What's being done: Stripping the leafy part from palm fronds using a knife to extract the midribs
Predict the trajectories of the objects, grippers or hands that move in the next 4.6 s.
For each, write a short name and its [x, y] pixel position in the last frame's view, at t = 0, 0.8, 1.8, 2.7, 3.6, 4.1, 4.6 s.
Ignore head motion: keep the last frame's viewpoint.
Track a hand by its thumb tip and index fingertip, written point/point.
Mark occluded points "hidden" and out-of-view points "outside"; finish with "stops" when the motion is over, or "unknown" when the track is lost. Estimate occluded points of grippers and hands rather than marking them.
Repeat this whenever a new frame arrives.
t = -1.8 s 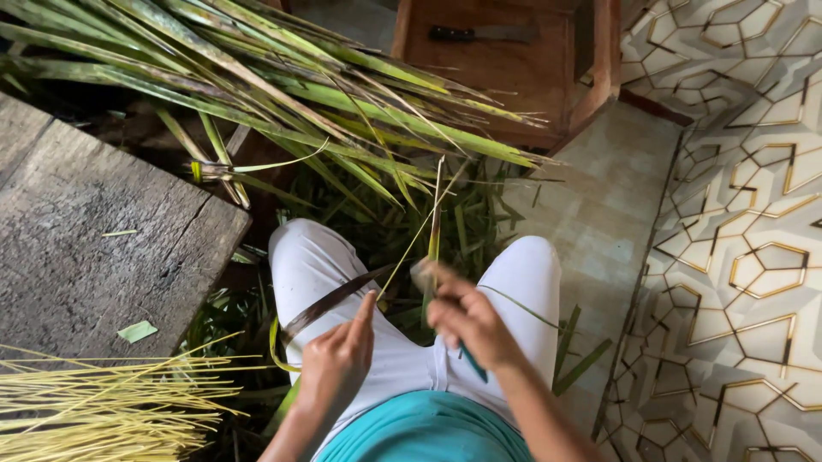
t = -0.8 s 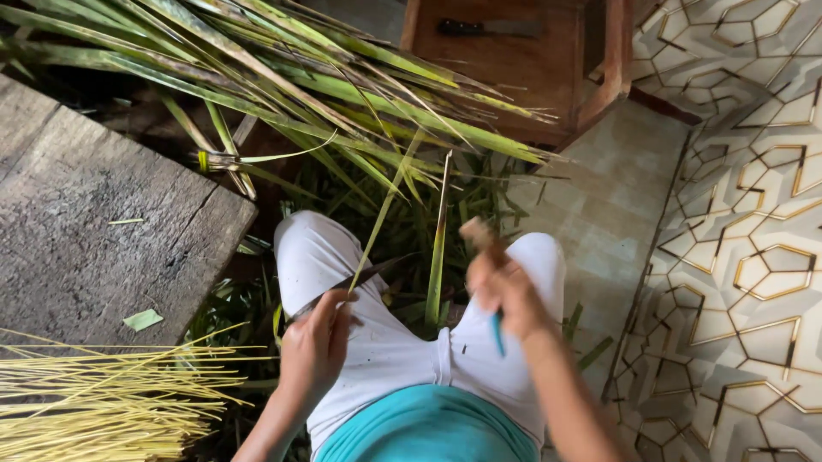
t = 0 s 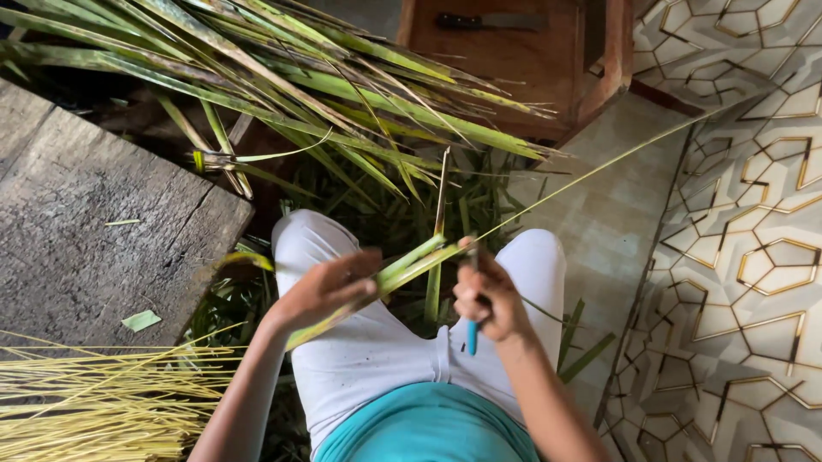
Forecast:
blue-handled knife: [473, 300] [437, 323] [447, 331] [451, 304] [433, 325] [426, 332] [440, 323]
palm leaflet with thin yellow midrib: [450, 250] [406, 277] [439, 282] [408, 273] [408, 256] [404, 266] [400, 265]
left hand: [375, 287]/[381, 262] [420, 295]/[410, 251] [409, 288]/[411, 309] [391, 311]/[387, 301] [376, 295]/[377, 264] [374, 305]/[375, 271] [367, 305]/[364, 264]
right hand: [471, 276]/[461, 239] [427, 295]/[424, 289] [432, 308]/[427, 302] [442, 263]/[429, 239] [416, 294]/[401, 264] [409, 308]/[394, 280] [420, 291]/[404, 260]

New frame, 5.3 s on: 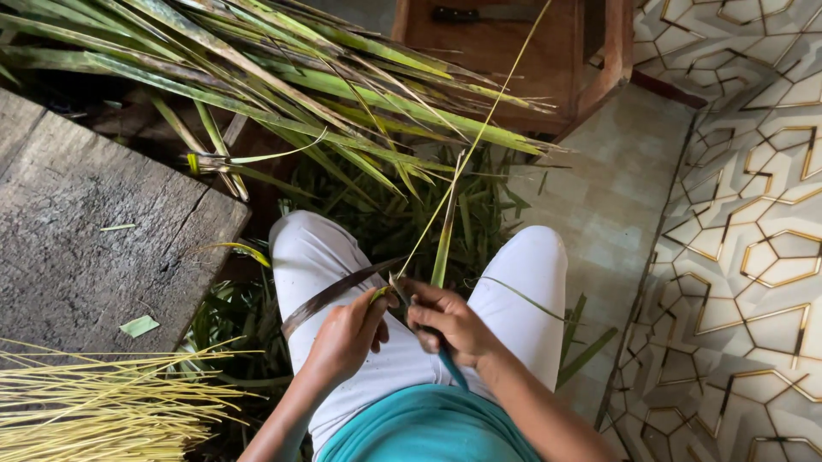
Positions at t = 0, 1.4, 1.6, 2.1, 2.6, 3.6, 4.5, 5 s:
blue-handled knife: [430, 331] [437, 348] [443, 340] [457, 324] [500, 280] [478, 297] [441, 325] [449, 331]
palm leaflet with thin yellow midrib: [408, 261] [412, 272] [416, 273] [417, 280] [420, 280] [419, 273] [430, 259] [424, 226]
left hand: [384, 305]/[389, 313] [378, 312]/[394, 337] [380, 315]/[392, 343] [370, 336]/[378, 363] [352, 358]/[362, 371] [348, 343]/[350, 316] [396, 318]/[389, 280] [377, 310]/[380, 308]
right hand: [414, 312]/[398, 281] [418, 327]/[397, 296] [427, 318]/[402, 293] [443, 299]/[422, 267] [495, 244]/[484, 212] [466, 259]/[452, 225] [432, 296]/[414, 268] [445, 304]/[420, 267]

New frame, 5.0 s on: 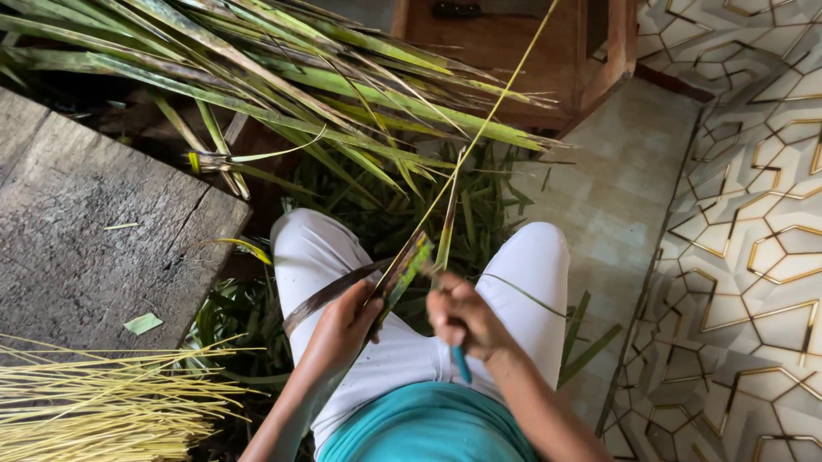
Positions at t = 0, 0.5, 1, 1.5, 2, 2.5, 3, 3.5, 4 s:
blue-handled knife: [450, 329] [431, 332] [443, 332] [458, 306] [464, 288] [467, 293] [448, 318] [438, 326] [483, 279]
palm leaflet with thin yellow midrib: [424, 223] [451, 240] [452, 240] [443, 235] [430, 216] [441, 234] [452, 223] [446, 205] [456, 204]
left hand: [377, 307]/[381, 306] [399, 295]/[408, 304] [399, 300]/[412, 308] [392, 311]/[400, 299] [369, 308]/[364, 283] [370, 324]/[375, 290] [363, 316]/[368, 272] [380, 319]/[397, 282] [373, 335]/[393, 307]
right hand: [445, 301]/[420, 264] [415, 310]/[418, 310] [427, 307]/[426, 307] [446, 270]/[438, 245] [453, 256]/[457, 213] [454, 260]/[443, 230] [430, 289]/[413, 258] [421, 304]/[406, 268] [470, 243]/[455, 213]

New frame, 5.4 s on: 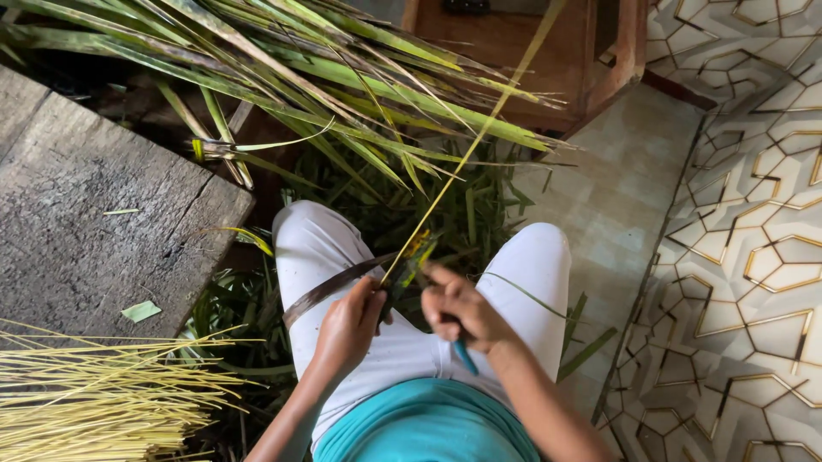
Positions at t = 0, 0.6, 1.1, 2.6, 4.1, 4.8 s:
blue-handled knife: [448, 326] [438, 329] [446, 318] [443, 323] [484, 285] [468, 297]
palm leaflet with thin yellow midrib: [452, 178] [497, 188] [481, 184] [472, 180] [486, 214] [528, 170]
left hand: [383, 299]/[388, 299] [395, 289]/[396, 307] [411, 304]/[414, 287] [387, 309]/[391, 308] [377, 335]/[389, 314] [406, 332]/[404, 307]
right hand: [432, 293]/[416, 266] [419, 305]/[417, 307] [430, 291]/[421, 273] [425, 296]/[406, 266] [475, 248]/[460, 225] [468, 263]/[453, 235]

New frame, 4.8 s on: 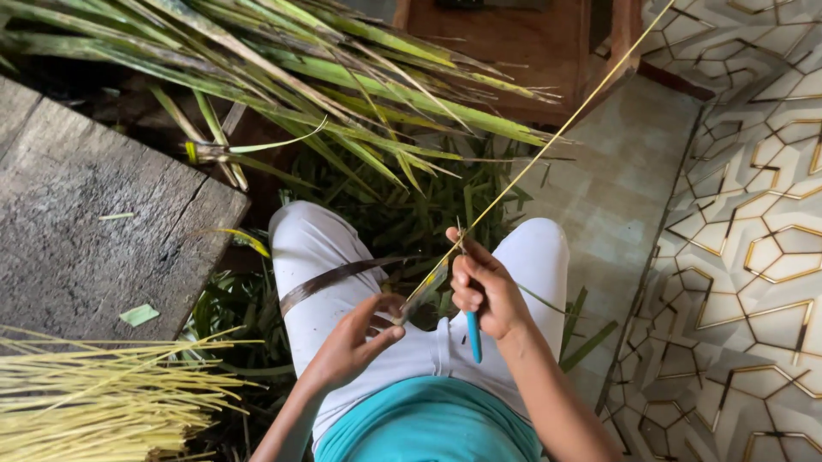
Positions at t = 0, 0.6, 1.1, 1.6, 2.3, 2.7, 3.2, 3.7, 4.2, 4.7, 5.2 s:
blue-handled knife: [467, 295] [478, 284] [448, 331] [440, 331] [450, 325] [464, 291] [439, 318] [468, 291] [464, 307] [440, 326] [461, 314]
palm leaflet with thin yellow midrib: [527, 168] [524, 169] [502, 171] [554, 184] [520, 183] [495, 176] [517, 153] [501, 172] [510, 174] [484, 155] [480, 162]
left hand: [405, 331]/[403, 306] [414, 322]/[421, 323] [411, 307]/[413, 301] [412, 312]/[422, 311] [409, 322]/[402, 303] [394, 314]/[391, 299] [398, 299]/[400, 281] [393, 313]/[391, 299] [385, 312]/[392, 283] [394, 299]/[401, 294] [388, 303]/[404, 306]
right hand: [467, 262]/[452, 233] [484, 253]/[463, 218] [434, 314]/[415, 268] [424, 327]/[403, 292] [430, 306]/[415, 282] [454, 258]/[441, 238] [420, 299]/[411, 262] [457, 261]/[442, 234] [448, 272]/[430, 252] [421, 307]/[408, 278] [441, 296]/[422, 260]

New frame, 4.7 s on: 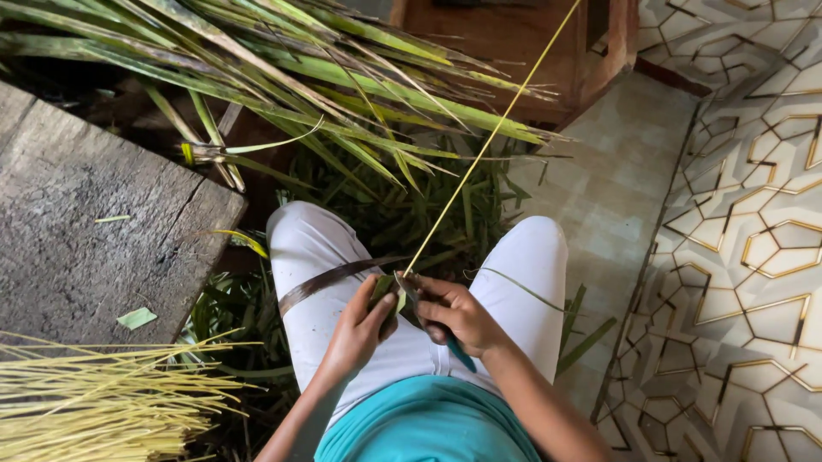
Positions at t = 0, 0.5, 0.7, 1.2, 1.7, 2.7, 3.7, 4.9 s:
blue-handled knife: [438, 326] [459, 314] [444, 328] [478, 280] [457, 310] [479, 285] [505, 267] [444, 331]
palm leaflet with thin yellow midrib: [480, 154] [477, 161] [479, 154] [487, 166] [503, 163] [503, 175] [421, 166] [413, 288]
left hand: [391, 298]/[398, 293] [386, 303]/[402, 306] [385, 304]/[397, 303] [377, 324]/[386, 332] [377, 321]/[384, 329] [375, 319]/[376, 308] [379, 289]/[384, 285] [402, 304]/[406, 299]
right hand: [419, 307]/[406, 278] [438, 295]/[419, 259] [426, 312]/[408, 286] [467, 246]/[448, 225] [441, 285]/[419, 261] [467, 254]/[455, 224] [505, 229]/[499, 201] [433, 306]/[417, 277]

